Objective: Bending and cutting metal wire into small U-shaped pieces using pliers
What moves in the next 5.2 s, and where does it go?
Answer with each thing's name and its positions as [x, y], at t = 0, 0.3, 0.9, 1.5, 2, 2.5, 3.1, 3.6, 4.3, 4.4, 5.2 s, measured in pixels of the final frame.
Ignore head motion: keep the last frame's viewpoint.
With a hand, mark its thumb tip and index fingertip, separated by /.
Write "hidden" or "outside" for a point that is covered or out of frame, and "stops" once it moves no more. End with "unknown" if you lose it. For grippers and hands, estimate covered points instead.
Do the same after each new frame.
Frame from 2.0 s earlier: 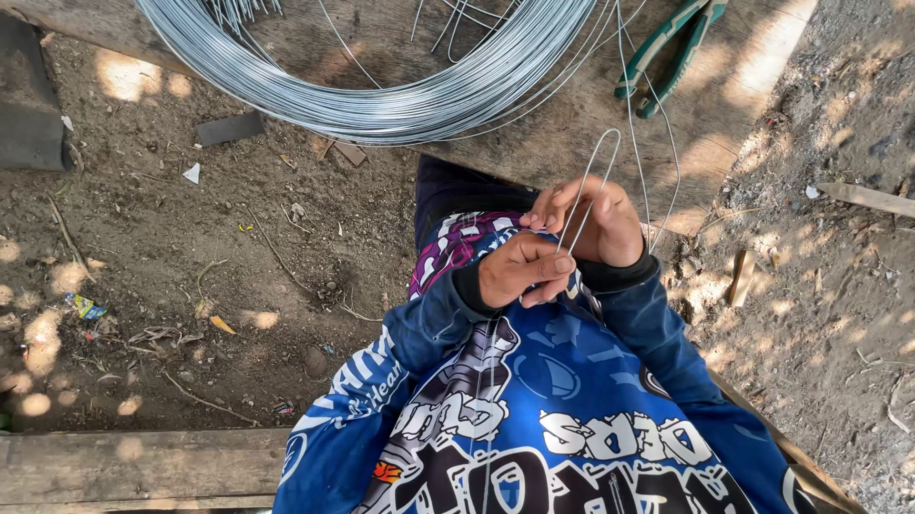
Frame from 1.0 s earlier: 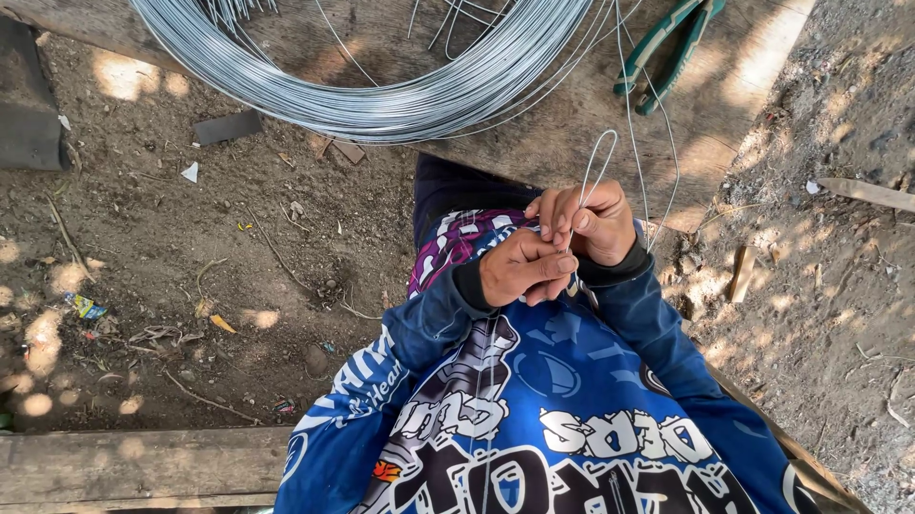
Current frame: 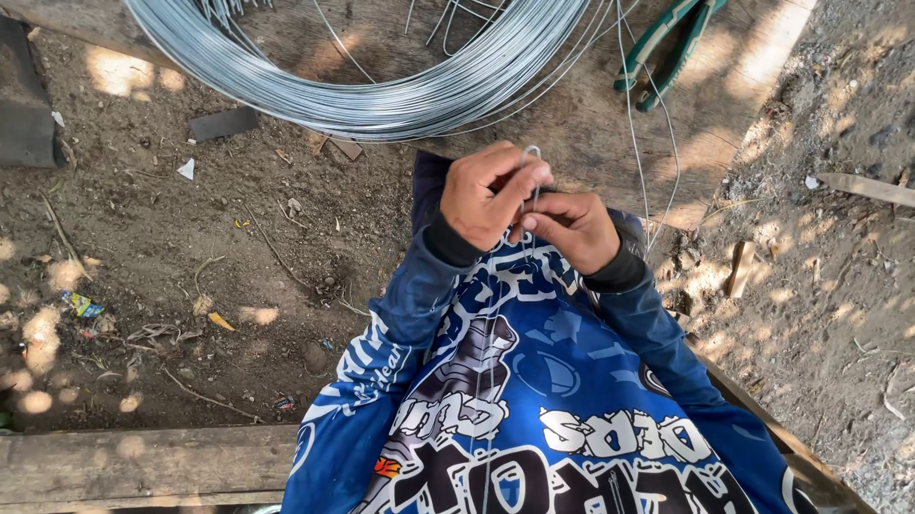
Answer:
U-shaped silver wire piece: [533, 193] [495, 178] [494, 183] [487, 170] [475, 194] [474, 196] [479, 190] [494, 163] [491, 175] stops
left hand: [545, 165]/[548, 171] [498, 134]/[507, 150] [499, 129]/[508, 152] [476, 119]/[493, 143] [432, 126]/[478, 178] [446, 119]/[474, 182] [456, 118]/[483, 177] [521, 151]/[502, 197] [526, 160]/[519, 206] [530, 159]/[523, 206] [524, 167]/[508, 214]
right hand: [516, 220]/[508, 221] [507, 234]/[498, 226] [508, 237]/[495, 220] [505, 222]/[492, 215] [500, 240]/[495, 257] [493, 246]/[492, 262] [503, 236]/[495, 248] [535, 201]/[542, 210] [546, 185]/[561, 188] [547, 182]/[561, 187] [542, 185]/[547, 203]

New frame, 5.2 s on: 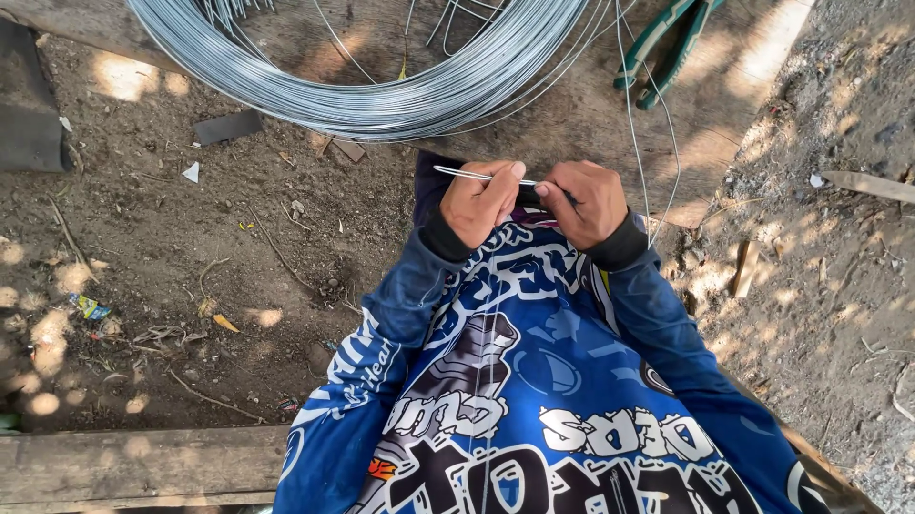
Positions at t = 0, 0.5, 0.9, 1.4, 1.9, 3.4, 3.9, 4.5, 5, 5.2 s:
U-shaped silver wire piece: [488, 176] [494, 183] [494, 182] [498, 185] [504, 155] hidden hidden hidden hidden hidden
left hand: [522, 165]/[507, 212] [528, 165]/[513, 212] [528, 159]/[509, 202] [529, 163]/[514, 198] [540, 164]/[530, 180] [374, 8]/outside [378, 13]/outside outside outside outside
right hand: [541, 183]/[546, 201] [538, 185]/[548, 201] [537, 186]/[546, 199] [539, 181]/[549, 195] [543, 170]/[546, 196] [539, 172]/[537, 187] stops

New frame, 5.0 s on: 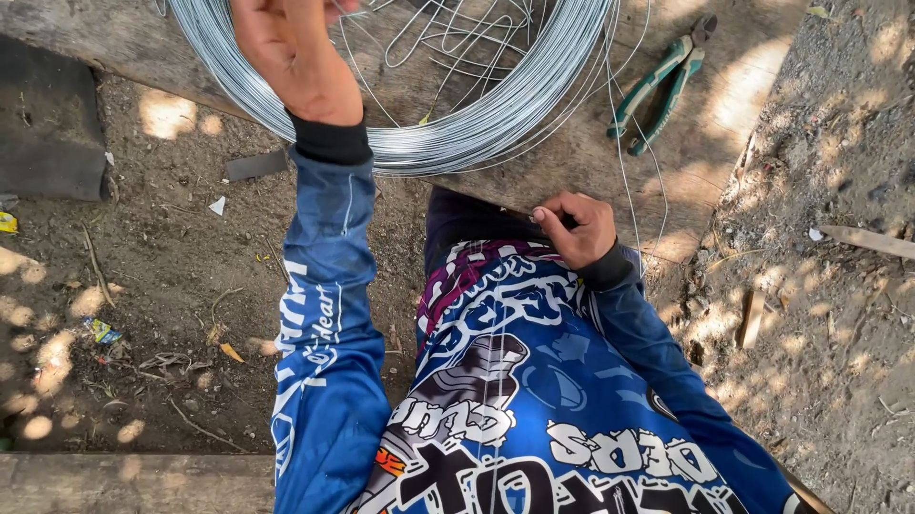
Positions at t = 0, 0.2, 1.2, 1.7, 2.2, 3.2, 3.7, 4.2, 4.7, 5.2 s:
U-shaped silver wire piece: hidden [442, 78] [516, 194] [516, 201] [514, 201] [505, 197] [503, 208] [510, 202] [505, 208] [511, 221]
left hand: outside [401, 25]/[418, 30] [497, 140]/[528, 182] [500, 140]/[519, 184] [500, 135]/[518, 175] [473, 133]/[507, 179] [470, 133]/[500, 182] [490, 125]/[516, 172] [474, 134]/[503, 183] [464, 140]/[499, 190]
right hand: [537, 209]/[543, 222] [542, 206]/[541, 219] [539, 227]/[524, 268] [537, 228]/[517, 271] [538, 239]/[535, 271] [510, 248]/[516, 281] [509, 249]/[512, 278] [525, 244]/[530, 280] [524, 251]/[530, 287] [526, 253]/[535, 287]

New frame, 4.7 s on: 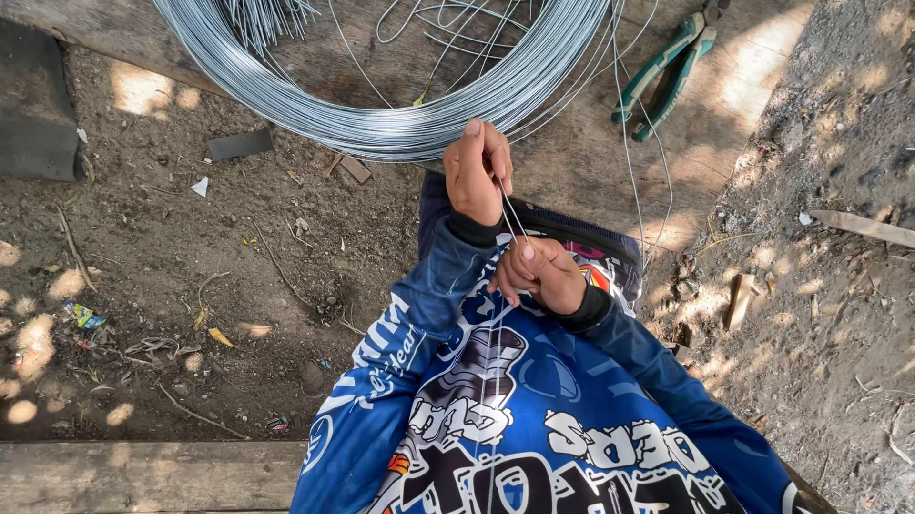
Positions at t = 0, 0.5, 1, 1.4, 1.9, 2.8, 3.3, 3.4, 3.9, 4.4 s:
U-shaped silver wire piece: [505, 200] [511, 213] [516, 196] [510, 187] [514, 188] [507, 187] [506, 191] [508, 191] [519, 166] [507, 156]
left hand: [474, 121]/[503, 173] [463, 128]/[499, 181] [507, 131]/[527, 179] [502, 127]/[515, 171] [512, 131]/[518, 174] [499, 127]/[511, 166] [487, 126]/[505, 173] [480, 123]/[502, 169] [538, 152]/[528, 201] [520, 143]/[523, 189]
right hand: [523, 245]/[528, 281] [526, 247]/[534, 282] [528, 236]/[530, 274] [527, 229]/[523, 264] [522, 232]/[514, 264] [516, 232]/[527, 268] [506, 242]/[515, 281] [506, 240]/[515, 280] [518, 230]/[531, 269] [529, 225]/[535, 265]

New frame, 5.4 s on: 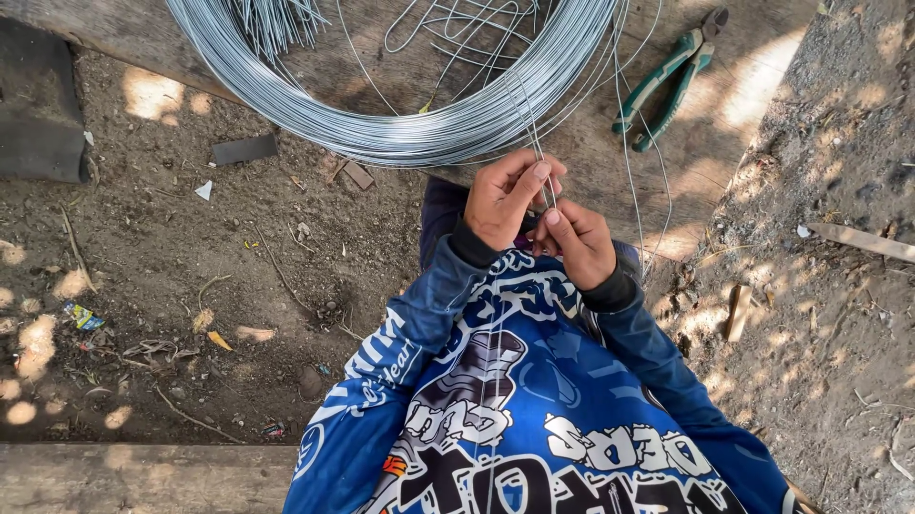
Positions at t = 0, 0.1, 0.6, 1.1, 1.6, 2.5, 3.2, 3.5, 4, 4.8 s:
U-shaped silver wire piece: [538, 147] [537, 146] [506, 123] hidden hidden hidden hidden hidden hidden hidden
U-shaped silver wire piece: [412, 20] [412, 20] [412, 20] [412, 20] [416, 65] [423, 135] hidden hidden hidden [509, 209]
left hand: [545, 165]/[562, 169] [546, 165]/[560, 169] [521, 141]/[537, 139] [283, 6]/[265, 11] [408, 54]/[383, 31] [392, 71]/[392, 76] [511, 141]/[517, 146] [521, 150]/[524, 154] [519, 148]/[517, 161] [509, 142]/[516, 173]
right hand: [552, 210]/[540, 239] [548, 214]/[536, 238] [545, 208]/[533, 221] [555, 205]/[548, 219] [554, 204]/[547, 218] [537, 216]/[530, 209] [506, 230]/[501, 223] [504, 233]/[502, 231] [492, 249]/[495, 242] [505, 249]/[502, 242]

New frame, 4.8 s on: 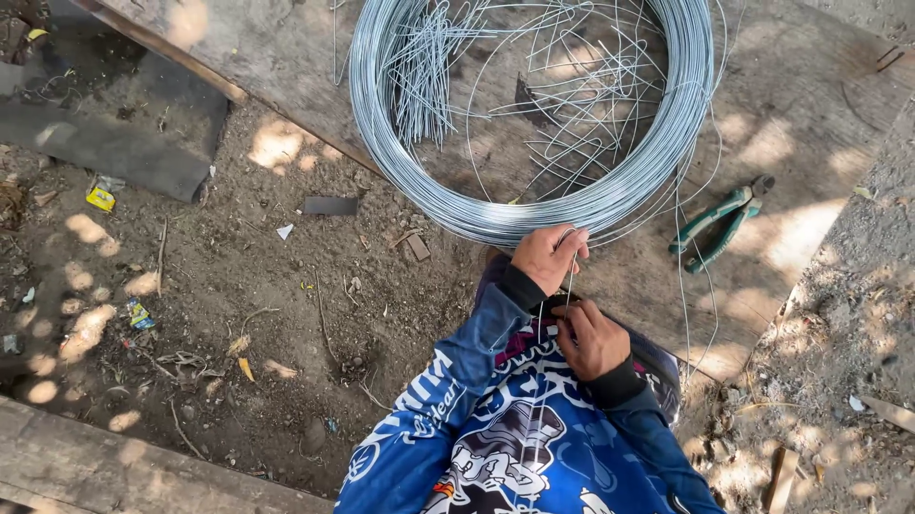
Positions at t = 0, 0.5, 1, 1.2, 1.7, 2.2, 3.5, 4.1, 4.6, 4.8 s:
U-shaped silver wire piece: [568, 286] [567, 285] [570, 284] [575, 290] [594, 300] [592, 301] [594, 305] [593, 308] stops
left hand: [586, 230]/[585, 256] [585, 226]/[589, 252] [590, 225]/[593, 250] [599, 235]/[598, 257] [620, 268]/[613, 290] [623, 272]/[616, 293] [606, 253]/[602, 278] [607, 254]/[613, 285] [623, 260]/[617, 294] [629, 267]/[617, 299]
right hand: [558, 319]/[556, 313] [561, 322]/[546, 314] [563, 321]/[547, 324] [564, 321]/[548, 328] [609, 302]/[587, 317] [606, 300]/[589, 324] [613, 309]/[593, 324] [607, 306]/[586, 329] [602, 312]/[576, 351] [598, 315]/[575, 357]

